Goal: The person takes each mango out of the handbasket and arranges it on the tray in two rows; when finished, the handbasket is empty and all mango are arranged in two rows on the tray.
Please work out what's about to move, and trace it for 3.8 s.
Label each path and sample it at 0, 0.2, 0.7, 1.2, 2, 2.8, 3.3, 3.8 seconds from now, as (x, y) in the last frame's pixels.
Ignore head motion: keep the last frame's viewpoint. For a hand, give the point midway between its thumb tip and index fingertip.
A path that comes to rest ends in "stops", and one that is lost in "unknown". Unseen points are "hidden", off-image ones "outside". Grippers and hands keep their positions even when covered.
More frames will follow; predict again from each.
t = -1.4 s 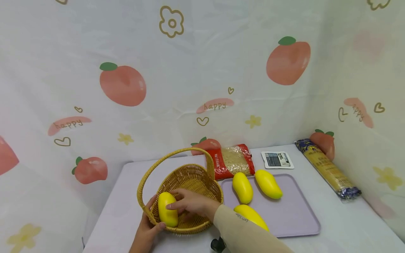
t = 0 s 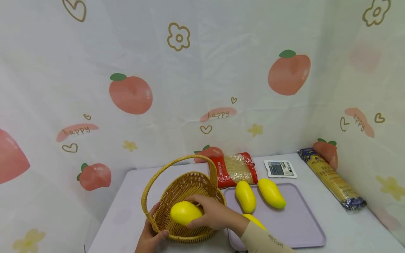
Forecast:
yellow mango: (186, 214) (193, 212) (222, 213) (251, 207) (278, 217) (280, 225) stops
right hand: (183, 215) (189, 212) (219, 210) (248, 205) (275, 214) (280, 227) (285, 233) (286, 228)

